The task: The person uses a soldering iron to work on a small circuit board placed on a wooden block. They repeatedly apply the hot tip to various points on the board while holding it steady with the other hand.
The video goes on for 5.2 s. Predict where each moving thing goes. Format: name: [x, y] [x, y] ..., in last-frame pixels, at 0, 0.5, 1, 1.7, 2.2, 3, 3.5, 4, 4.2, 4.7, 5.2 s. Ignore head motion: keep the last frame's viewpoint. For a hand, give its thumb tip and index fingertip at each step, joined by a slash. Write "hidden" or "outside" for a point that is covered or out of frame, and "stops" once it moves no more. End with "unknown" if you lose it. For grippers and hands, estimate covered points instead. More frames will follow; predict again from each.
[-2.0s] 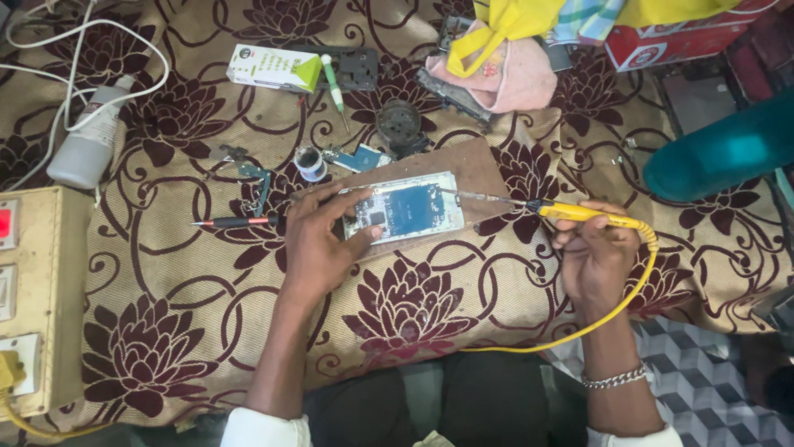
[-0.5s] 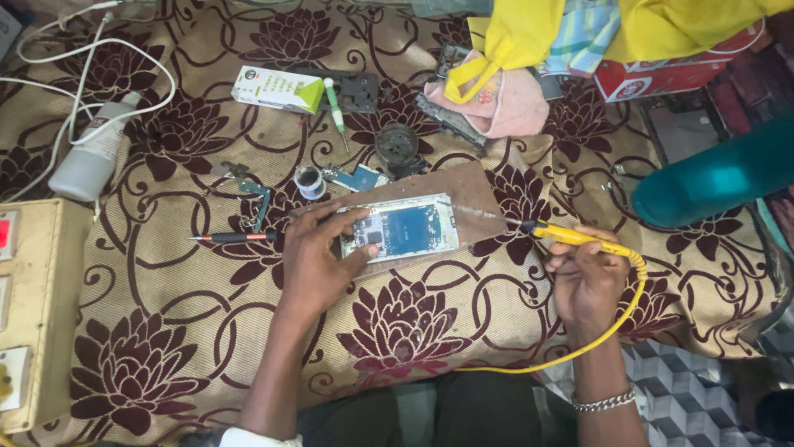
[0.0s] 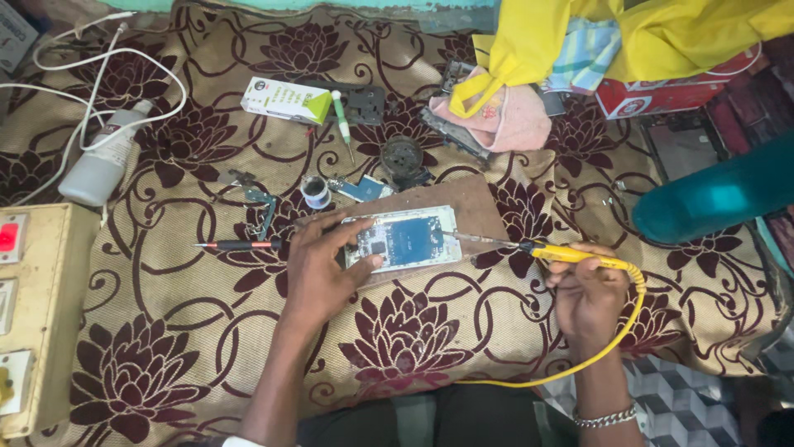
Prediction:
right hand: [593, 258]/[577, 247] [593, 260]/[578, 246] [594, 259]/[579, 245] [594, 258]/[578, 246] [590, 260]/[578, 250] [590, 254]/[578, 246] [605, 252]/[586, 243] stops

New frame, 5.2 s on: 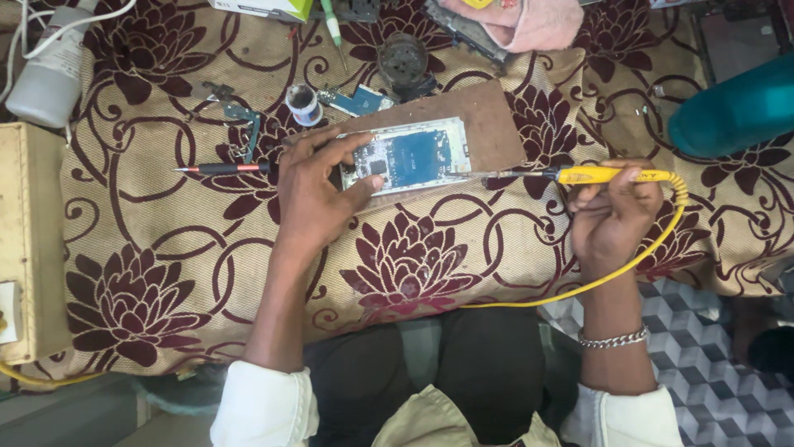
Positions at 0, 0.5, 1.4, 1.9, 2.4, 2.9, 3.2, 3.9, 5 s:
yellow soldering iron: [577, 175] [575, 173] [572, 173] [580, 173] [577, 174] [573, 175] [576, 173] [572, 175] [561, 172]
left hand: [381, 185]/[368, 136] [381, 186]/[368, 138] [381, 187]/[368, 141] [379, 186]/[365, 142] [380, 187]/[364, 139] [380, 187]/[365, 139] [376, 193]/[366, 134] [363, 188]/[364, 135] [365, 192]/[364, 143]
right hand: [636, 166]/[609, 171] [624, 161]/[609, 181] [619, 154]/[595, 176] [634, 158]/[612, 182] [626, 159]/[612, 176] [619, 158]/[603, 173] [626, 157]/[610, 177] [619, 162]/[597, 175] [604, 161]/[585, 169]

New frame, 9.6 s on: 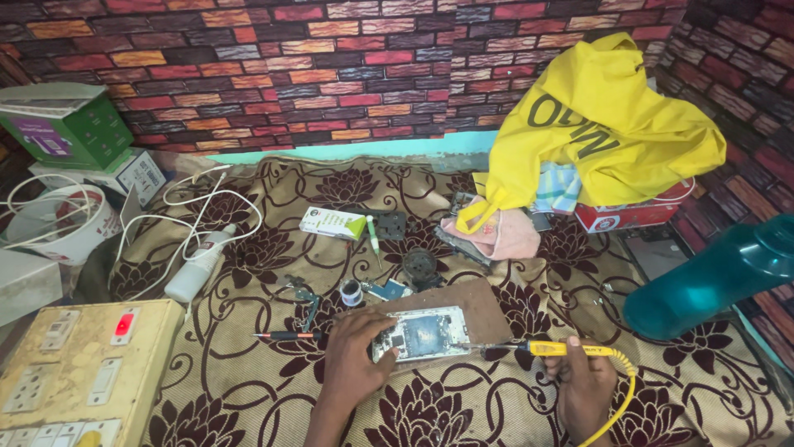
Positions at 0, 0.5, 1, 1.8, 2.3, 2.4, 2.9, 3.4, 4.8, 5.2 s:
yellow soldering iron: [543, 348] [544, 350] [555, 326] [570, 351] [559, 358] stops
blue circuit board in white phone frame: [419, 335] [418, 336] [409, 314] [420, 335] stops
left hand: [391, 355]/[392, 321] [391, 357]/[392, 321] [386, 325]/[376, 286] [402, 368]/[393, 325] [405, 372]/[392, 327] [406, 373]/[393, 328] [407, 374]/[394, 328] [409, 376]/[402, 332] stops
right hand: [575, 341]/[563, 346] [576, 344]/[564, 347] [613, 334]/[597, 338] [615, 352]/[590, 357] [602, 354]/[579, 355] stops

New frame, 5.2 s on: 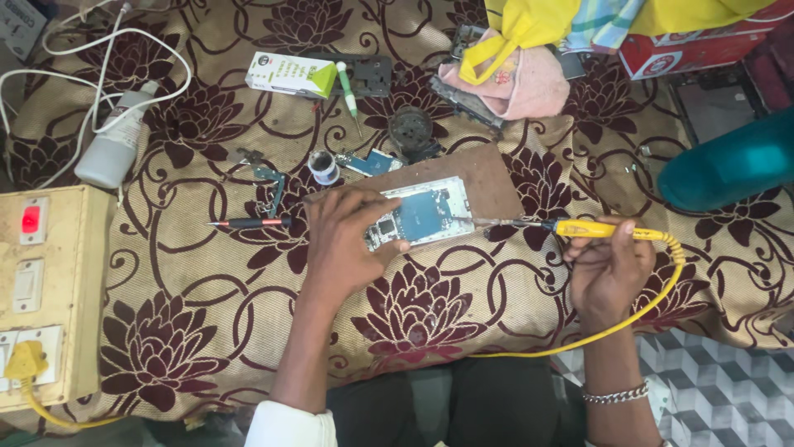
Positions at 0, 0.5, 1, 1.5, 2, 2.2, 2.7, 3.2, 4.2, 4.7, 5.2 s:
right hand: [634, 225]/[601, 225] [629, 225]/[599, 226] [629, 227]/[600, 229] [631, 228]/[601, 227] [627, 226]/[597, 227] [625, 228]/[597, 227] [621, 227]/[596, 229] [618, 225]/[599, 225] [612, 223]/[599, 231] stops

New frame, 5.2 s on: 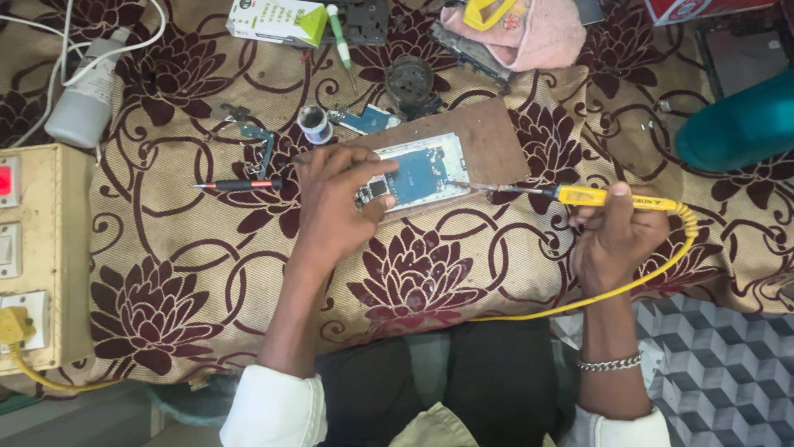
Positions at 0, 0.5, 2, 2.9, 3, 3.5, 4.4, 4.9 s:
yellow soldering iron: [576, 195] [575, 195] [558, 239] [576, 219] [580, 220] [577, 220] [582, 217] [566, 208]
right hand: [623, 186]/[607, 198] [623, 185]/[606, 199] [595, 243]/[609, 252] [633, 213]/[603, 218] [632, 218]/[603, 220] [628, 216]/[595, 217] [638, 218]/[599, 216] [619, 210]/[583, 209]

